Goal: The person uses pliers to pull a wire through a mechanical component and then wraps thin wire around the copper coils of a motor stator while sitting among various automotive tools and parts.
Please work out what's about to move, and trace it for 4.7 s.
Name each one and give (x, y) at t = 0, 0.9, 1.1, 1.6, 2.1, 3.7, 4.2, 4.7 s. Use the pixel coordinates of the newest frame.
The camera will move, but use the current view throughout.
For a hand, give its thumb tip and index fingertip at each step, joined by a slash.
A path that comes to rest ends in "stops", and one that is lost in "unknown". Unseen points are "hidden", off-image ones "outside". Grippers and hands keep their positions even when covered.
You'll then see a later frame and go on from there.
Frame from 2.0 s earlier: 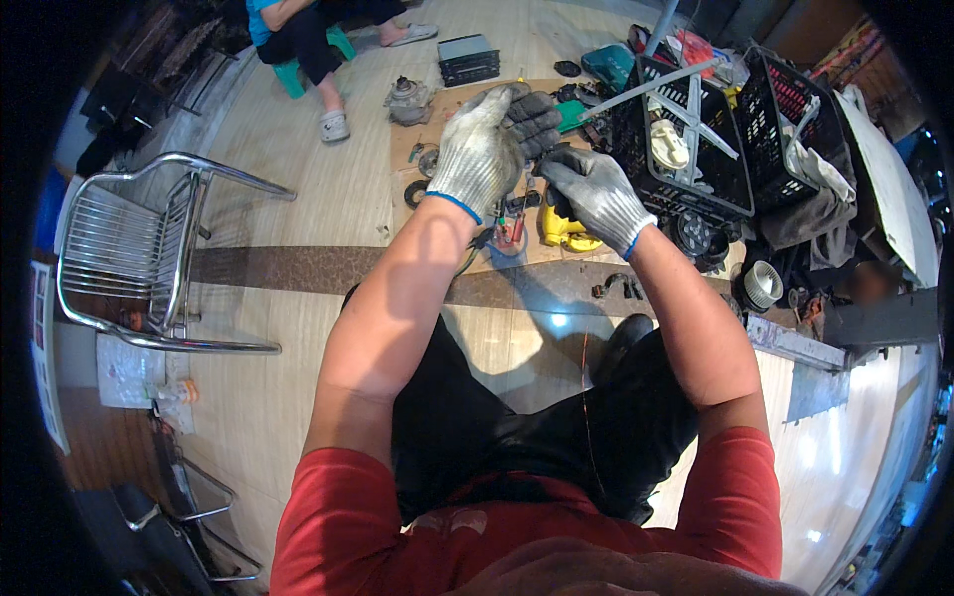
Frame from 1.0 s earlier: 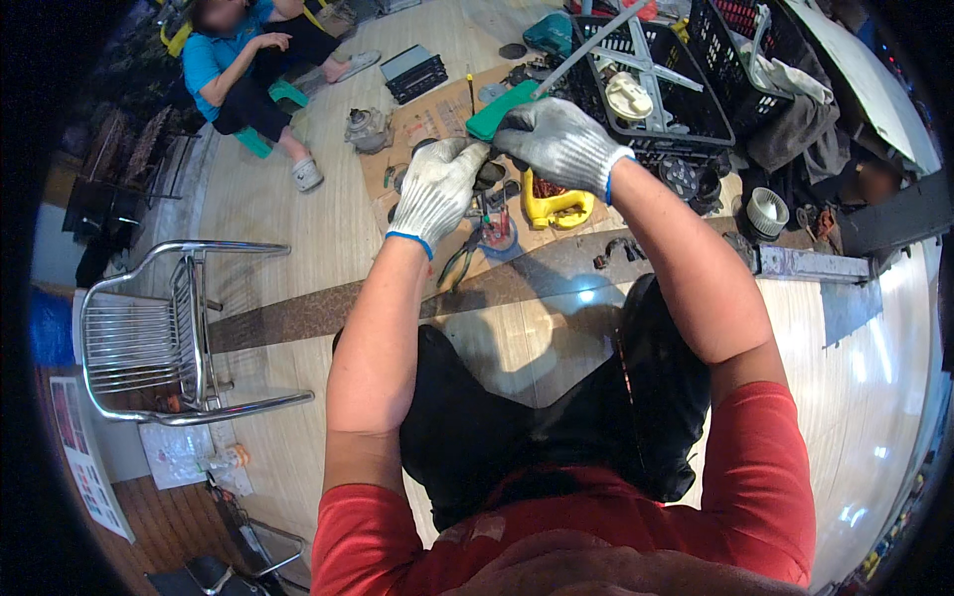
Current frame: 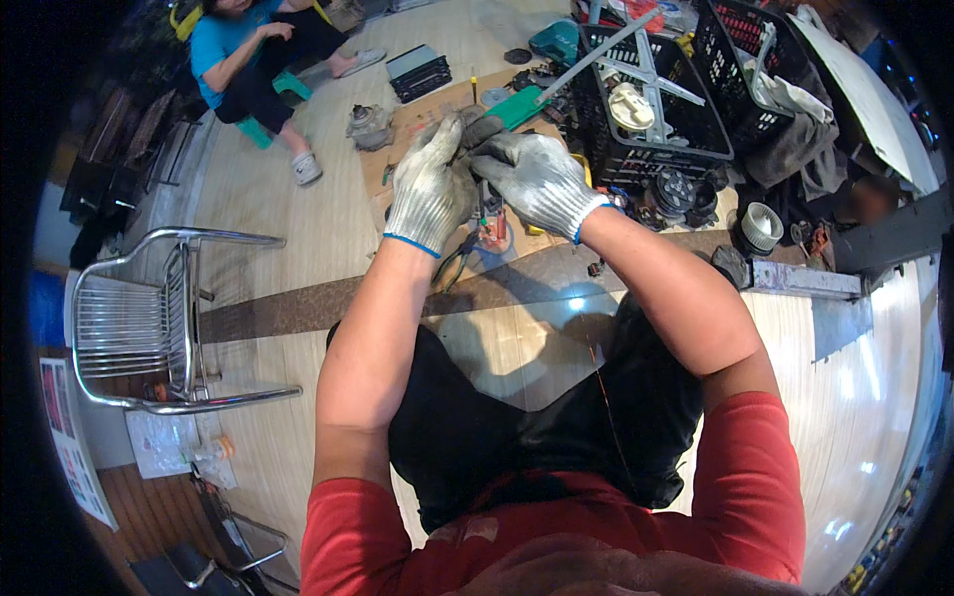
thin copper wire: (467, 152) (471, 160) (472, 162) (503, 165) (491, 131) (465, 157) (484, 169) (493, 181)
left hand: (453, 119)/(476, 112) (398, 118)/(434, 110) (439, 130)/(482, 136) (488, 171)/(492, 168) (481, 132)/(488, 123) (440, 139)/(470, 140) (477, 162)/(495, 161) (491, 181)/(490, 187)
right hand: (480, 164)/(480, 154) (484, 182)/(491, 172) (513, 165)/(529, 170) (523, 144)/(515, 145) (503, 134)/(504, 136) (500, 185)/(511, 181) (515, 180)/(513, 180) (513, 169)/(508, 164)

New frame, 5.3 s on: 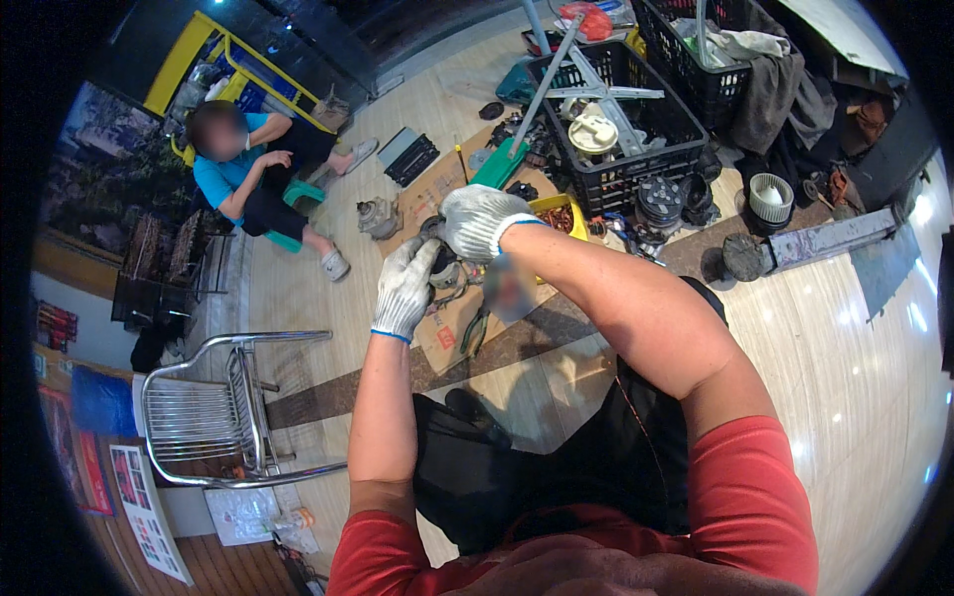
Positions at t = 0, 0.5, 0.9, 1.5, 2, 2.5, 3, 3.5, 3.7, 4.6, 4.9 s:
thin copper wire: (438, 240) (415, 234) (409, 238) (394, 245) (388, 254) (414, 254) (441, 255) (455, 257) (454, 257) (428, 236) (416, 235)
left hand: (434, 245)/(436, 245) (402, 228)/(413, 217) (391, 230)/(403, 213) (359, 232)/(375, 215) (349, 233)/(367, 225) (391, 249)/(410, 245) (433, 256)/(448, 257) (451, 263)/(455, 262) (451, 264)/(454, 263) (420, 238)/(424, 232) (400, 233)/(412, 214)
right hand: (457, 231)/(460, 229) (430, 243)/(442, 243) (422, 251)/(431, 249) (428, 259)/(428, 259) (422, 261)/(433, 261) (457, 263)/(465, 255) (473, 253)/(474, 247) (470, 240)/(469, 236) (468, 243)/(468, 237) (442, 246)/(453, 242) (429, 245)/(441, 243)

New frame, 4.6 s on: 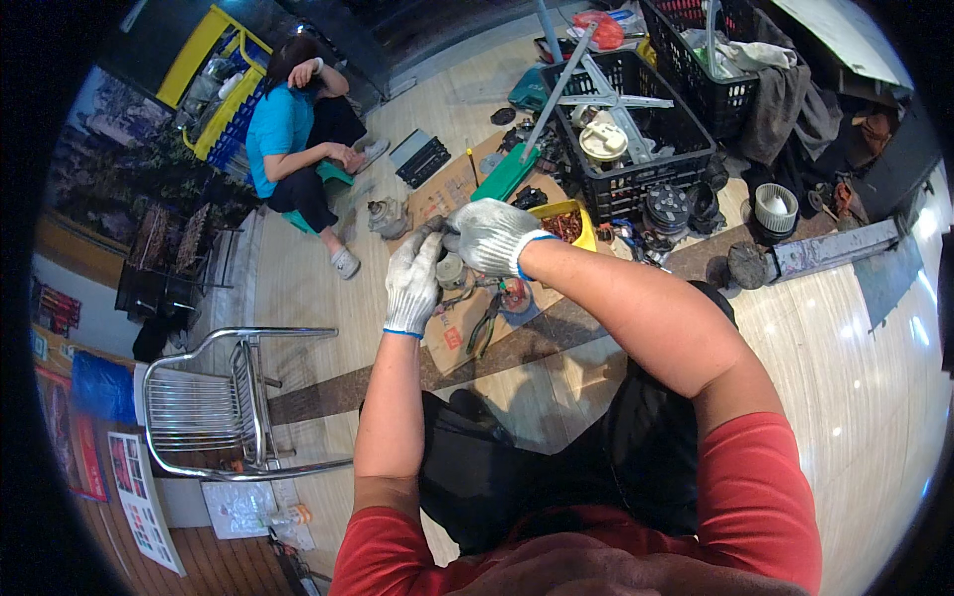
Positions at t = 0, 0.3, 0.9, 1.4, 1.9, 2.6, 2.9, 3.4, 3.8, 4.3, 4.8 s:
thin copper wire: (444, 232) (432, 231) (414, 240) (405, 246) (403, 254) (411, 260) (435, 253) (466, 262) (460, 243) (435, 227) (425, 228)
left hand: (436, 234)/(439, 229) (417, 228)/(428, 211) (386, 226)/(398, 211) (369, 223)/(385, 216) (366, 231)/(385, 224) (374, 235)/(393, 239) (419, 248)/(438, 254) (465, 262)/(470, 269) (452, 250)/(457, 252) (403, 222)/(440, 214) (379, 226)/(426, 201)
right hand: (458, 242)/(468, 240) (445, 241)/(456, 240) (431, 256)/(442, 254) (436, 264)/(445, 261) (437, 267)/(447, 257) (458, 272)/(457, 267) (470, 263)/(475, 254) (470, 244)/(478, 240) (471, 229)/(473, 229) (451, 218)/(462, 216) (443, 240)/(450, 233)

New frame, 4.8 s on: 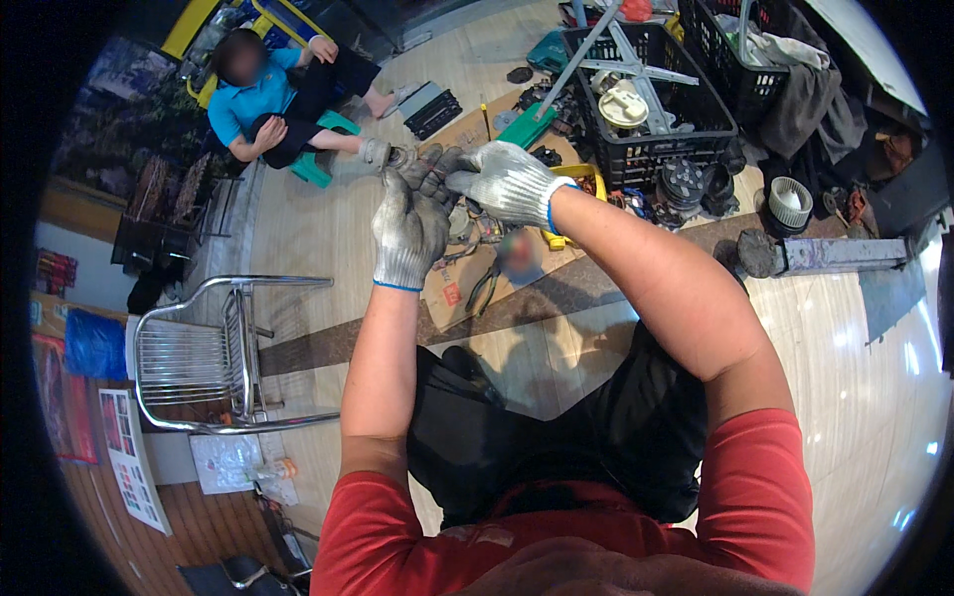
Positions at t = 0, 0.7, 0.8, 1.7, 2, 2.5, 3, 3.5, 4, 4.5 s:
thin copper wire: (432, 176) (418, 186) (420, 188) (425, 213) (461, 210) (458, 201) (435, 189) (424, 194) (408, 196) (400, 204)
left hand: (384, 171)/(435, 149) (377, 176)/(408, 153) (373, 176)/(404, 160) (398, 196)/(415, 200) (457, 211)/(462, 225) (453, 199)/(454, 215) (427, 183)/(445, 185) (414, 177)/(430, 168) (386, 177)/(402, 170) (360, 177)/(380, 170)
right hand: (451, 188)/(458, 182) (448, 206)/(463, 205) (450, 211)/(464, 211) (459, 227)/(475, 224) (470, 212)/(480, 210) (470, 194)/(474, 192) (455, 186)/(462, 188) (434, 210)/(439, 204) (428, 212)/(433, 211) (443, 221)/(437, 220)

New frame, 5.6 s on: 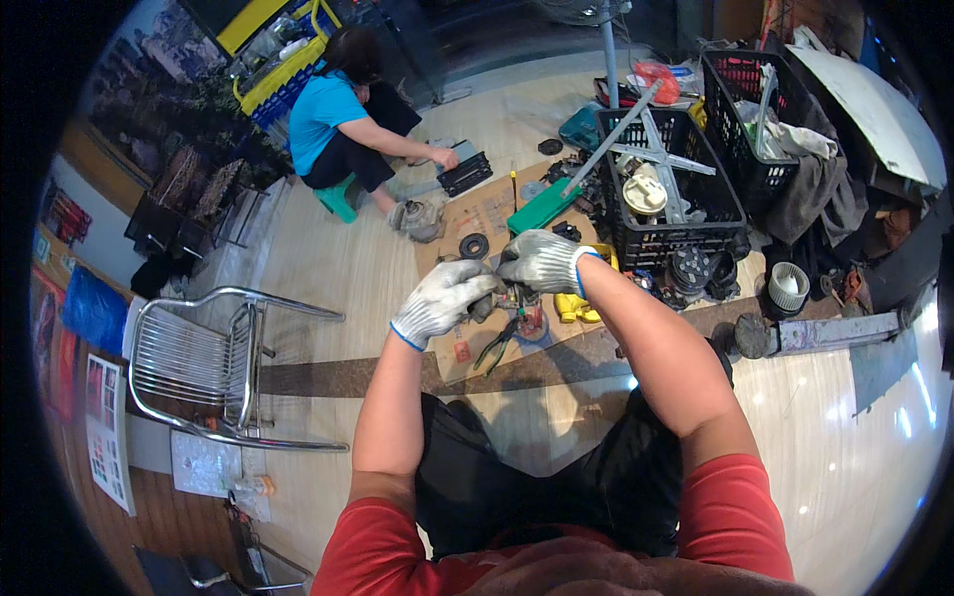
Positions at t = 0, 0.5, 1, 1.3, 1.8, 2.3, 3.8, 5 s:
thin copper wire: (496, 276) (488, 267) (477, 245) (459, 255) (448, 261) (447, 265) (469, 263) (447, 255)
dark-handled pliers: (514, 291) (507, 291) hidden hidden hidden hidden hidden (488, 305)
left hand: (492, 280)/(493, 291) (489, 273)/(483, 271) (461, 246)/(473, 242) (439, 237)/(453, 223) (423, 234)/(434, 227) (418, 238)/(431, 229) (452, 245)/(466, 235) (422, 232)/(433, 220)
right hand: (504, 274)/(516, 273) (493, 256)/(511, 261) (488, 264)/(488, 258) (468, 273)/(469, 270) (470, 287)/(471, 280) (476, 284)/(476, 280) (471, 279)/(474, 264) (473, 282)/(478, 295)

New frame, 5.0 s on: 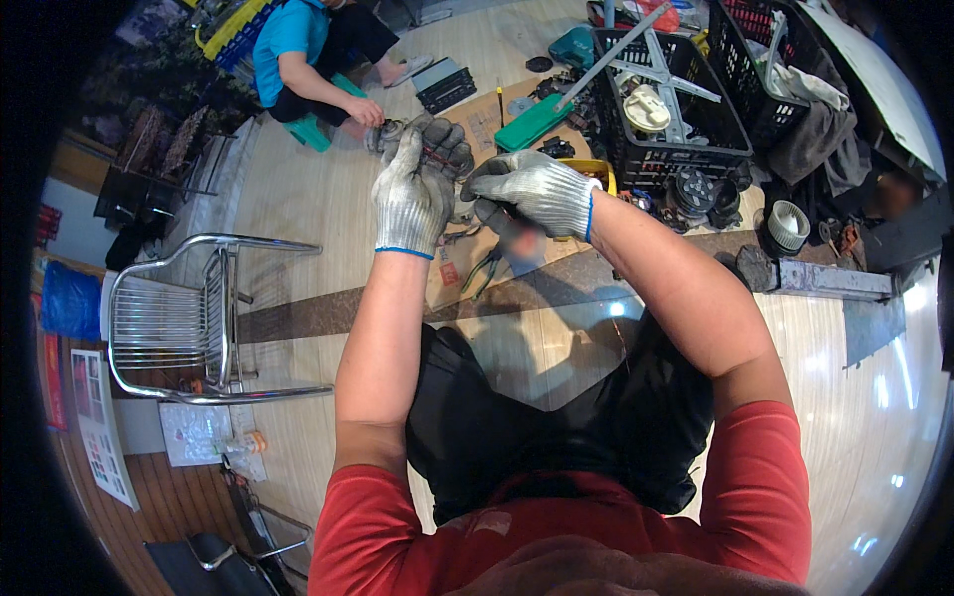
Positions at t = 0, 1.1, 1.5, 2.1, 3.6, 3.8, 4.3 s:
thin copper wire: (440, 158) (488, 171) hidden hidden (453, 176) (479, 177) (484, 173)
dark-handled pliers: (489, 213) (511, 190) hidden hidden (505, 212) (511, 209) (511, 200)
left hand: (409, 133)/(422, 120) (477, 179)/(480, 182) (449, 156)/(451, 149) (431, 134)/(446, 121) (421, 153)/(449, 149) (462, 174)/(477, 176) (477, 180)/(475, 178)
right hand: (471, 186)/(477, 202) (512, 163)/(498, 159) (469, 168)/(485, 177) (461, 176)/(473, 168) (487, 190)/(500, 196) (495, 181)/(507, 185) (490, 165)/(500, 168)

